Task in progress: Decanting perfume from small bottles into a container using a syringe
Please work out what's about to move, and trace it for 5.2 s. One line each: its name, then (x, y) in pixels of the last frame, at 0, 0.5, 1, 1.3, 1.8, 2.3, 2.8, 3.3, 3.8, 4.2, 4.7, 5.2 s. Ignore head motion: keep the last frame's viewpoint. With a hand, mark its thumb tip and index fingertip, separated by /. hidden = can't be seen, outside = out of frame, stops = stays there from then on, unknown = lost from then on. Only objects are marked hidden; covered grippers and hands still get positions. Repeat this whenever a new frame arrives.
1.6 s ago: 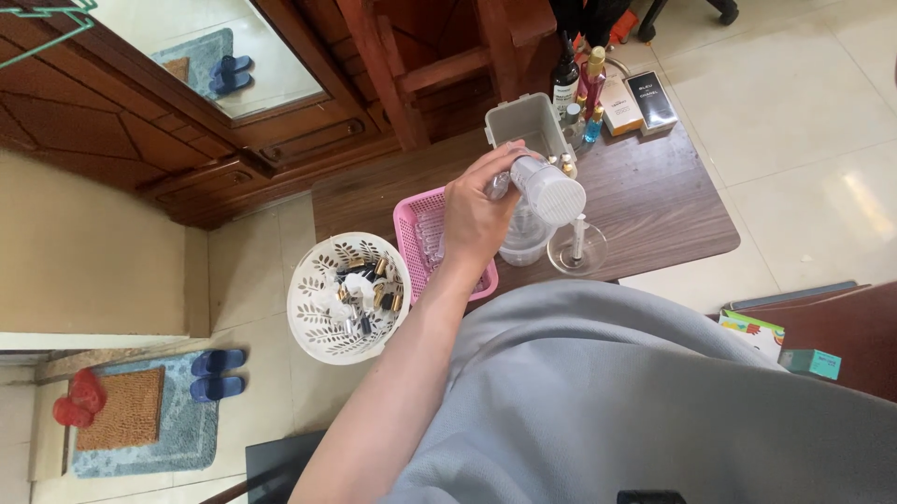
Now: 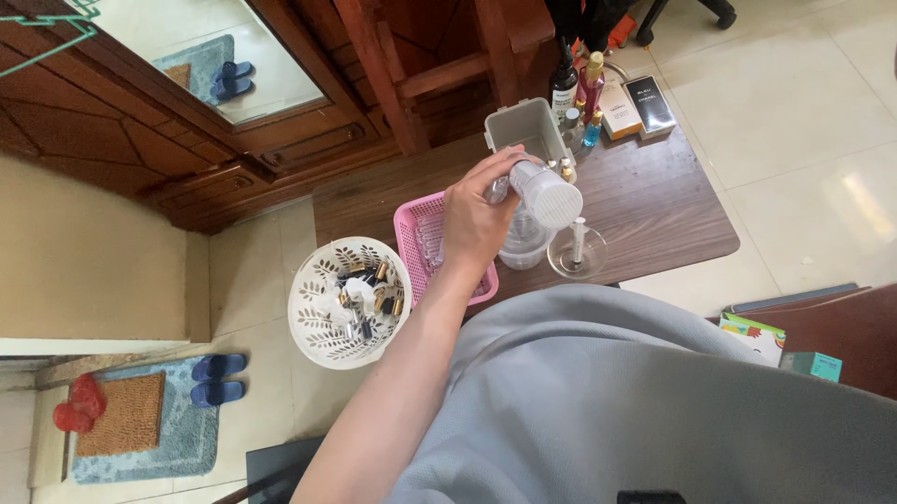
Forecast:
large clear plastic syringe: (542, 192) (542, 192) (544, 190) (541, 206) (530, 184) (530, 173) (650, 119) (584, 221) (580, 248) (587, 254) (592, 265) (591, 266)

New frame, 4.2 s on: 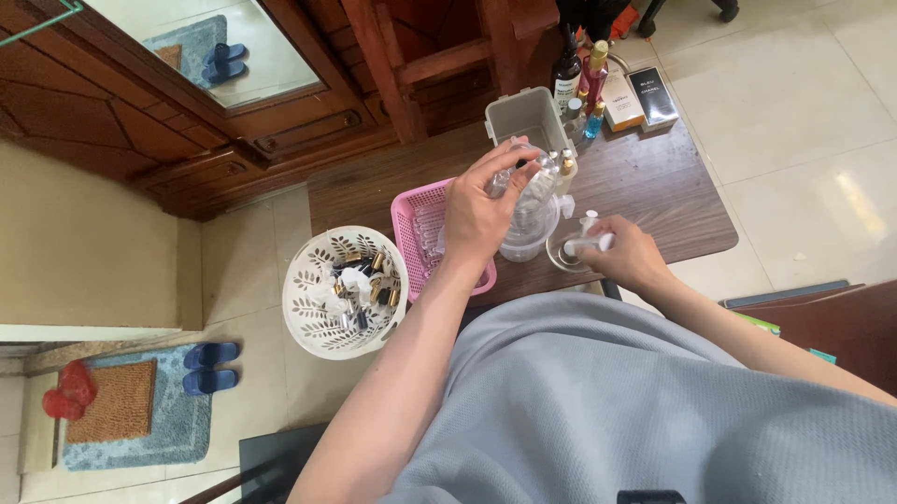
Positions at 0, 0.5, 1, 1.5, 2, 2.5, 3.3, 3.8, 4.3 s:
small clear glass vial: (498, 183) (497, 184) (497, 184) (471, 207) (450, 240) (459, 235) (457, 245) (476, 254) (481, 248)
left hand: (538, 169)/(539, 155) (540, 167)/(540, 154) (539, 169)/(538, 154) (509, 188)/(505, 163) (479, 217)/(486, 218) (487, 215)/(489, 206) (484, 219)/(497, 216) (510, 232)/(521, 222) (512, 245)/(510, 220)
right hand: (579, 255)/(590, 239) (587, 269)/(595, 256) (597, 246)/(611, 247) (620, 212)/(614, 215) (625, 243)/(599, 242) (562, 277)/(550, 286) (512, 287)/(497, 271) (486, 278)/(508, 271) (496, 267)/(505, 268)

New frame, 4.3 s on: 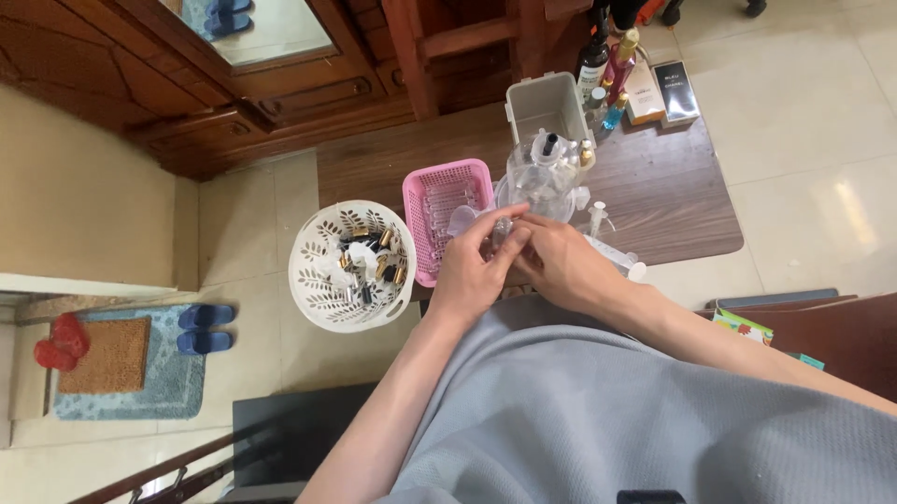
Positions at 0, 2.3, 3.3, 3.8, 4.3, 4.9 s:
small clear glass vial: (498, 234) (462, 227) (489, 256) (506, 245) (502, 256) (506, 256)
left hand: (530, 233)/(529, 208) (491, 214)/(490, 201) (505, 260)/(513, 226) (469, 275)/(469, 243) (475, 278)/(468, 267) (399, 248)/(402, 253)
right hand: (510, 254)/(518, 256) (609, 33)/(579, 12) (496, 257)/(492, 232) (516, 245)/(508, 224) (512, 260)/(504, 239) (515, 259)/(506, 241)

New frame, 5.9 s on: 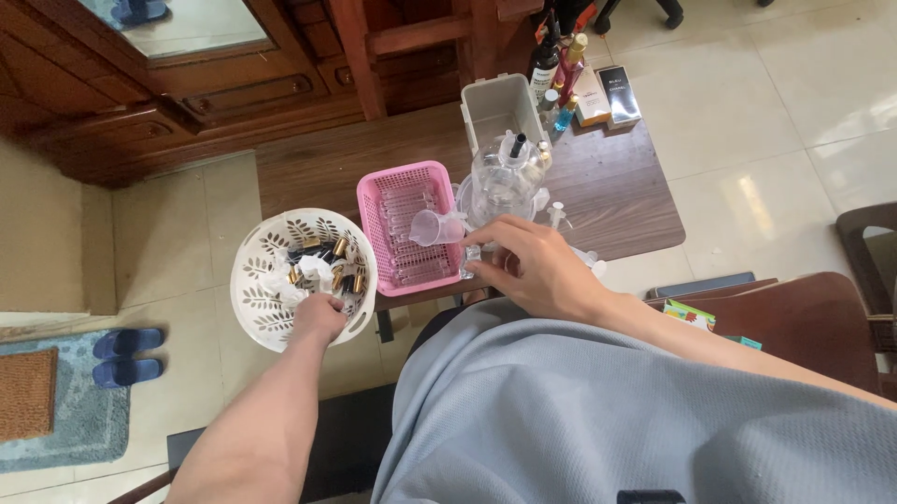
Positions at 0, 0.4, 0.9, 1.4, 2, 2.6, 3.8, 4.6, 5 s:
black spray cap with dip tube: hidden hidden (326, 289) (305, 282) (399, 245) (429, 205) (420, 188) (429, 191) (430, 189)
left hand: (339, 316)/(343, 309) (333, 315)/(334, 308) (329, 301)/(329, 295) (322, 271)/(305, 259) (427, 263)/(414, 222) (449, 209)/(435, 183) (443, 213)/(414, 156) (452, 213)/(422, 156) (454, 212)/(426, 156)
right hand: (476, 264)/(468, 244) (481, 265)/(470, 247) (482, 264)/(474, 244) (481, 263)/(471, 242) (467, 269)/(455, 245) (471, 276)/(460, 252) (470, 273)/(475, 261) (475, 266)/(477, 252) (477, 274)/(482, 263)

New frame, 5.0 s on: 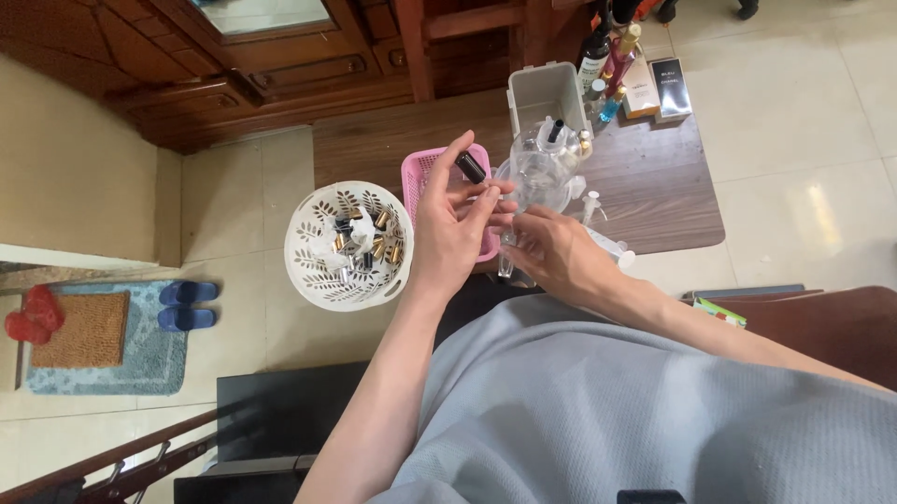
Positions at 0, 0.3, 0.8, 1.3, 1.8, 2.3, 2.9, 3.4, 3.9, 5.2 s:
small clear glass vial: (506, 255) (510, 254) (509, 250) (512, 243) (509, 242) (507, 243) (501, 242) (495, 243) (492, 242) hidden
black spray cap with dip tube: (469, 167) (472, 165) (480, 172) (492, 193) (496, 199) (500, 201) (495, 207) (490, 199) (501, 208) (522, 211)
left hand: (492, 190)/(468, 134) (492, 192)/(470, 134) (499, 197)/(483, 138) (510, 212)/(506, 175) (515, 213)/(512, 182) (514, 216)/(514, 180) (515, 221)/(504, 195) (508, 215)/(495, 195) (504, 225)/(497, 205) (523, 240)/(520, 233)
right hand: (509, 255)/(515, 244) (515, 255)/(519, 242) (511, 248)/(520, 237) (511, 243)/(518, 227) (515, 236)/(512, 220) (511, 232)/(511, 216) (501, 227)/(503, 205) (503, 232)/(502, 199) (502, 213)/(492, 192) (513, 222)/(517, 221)

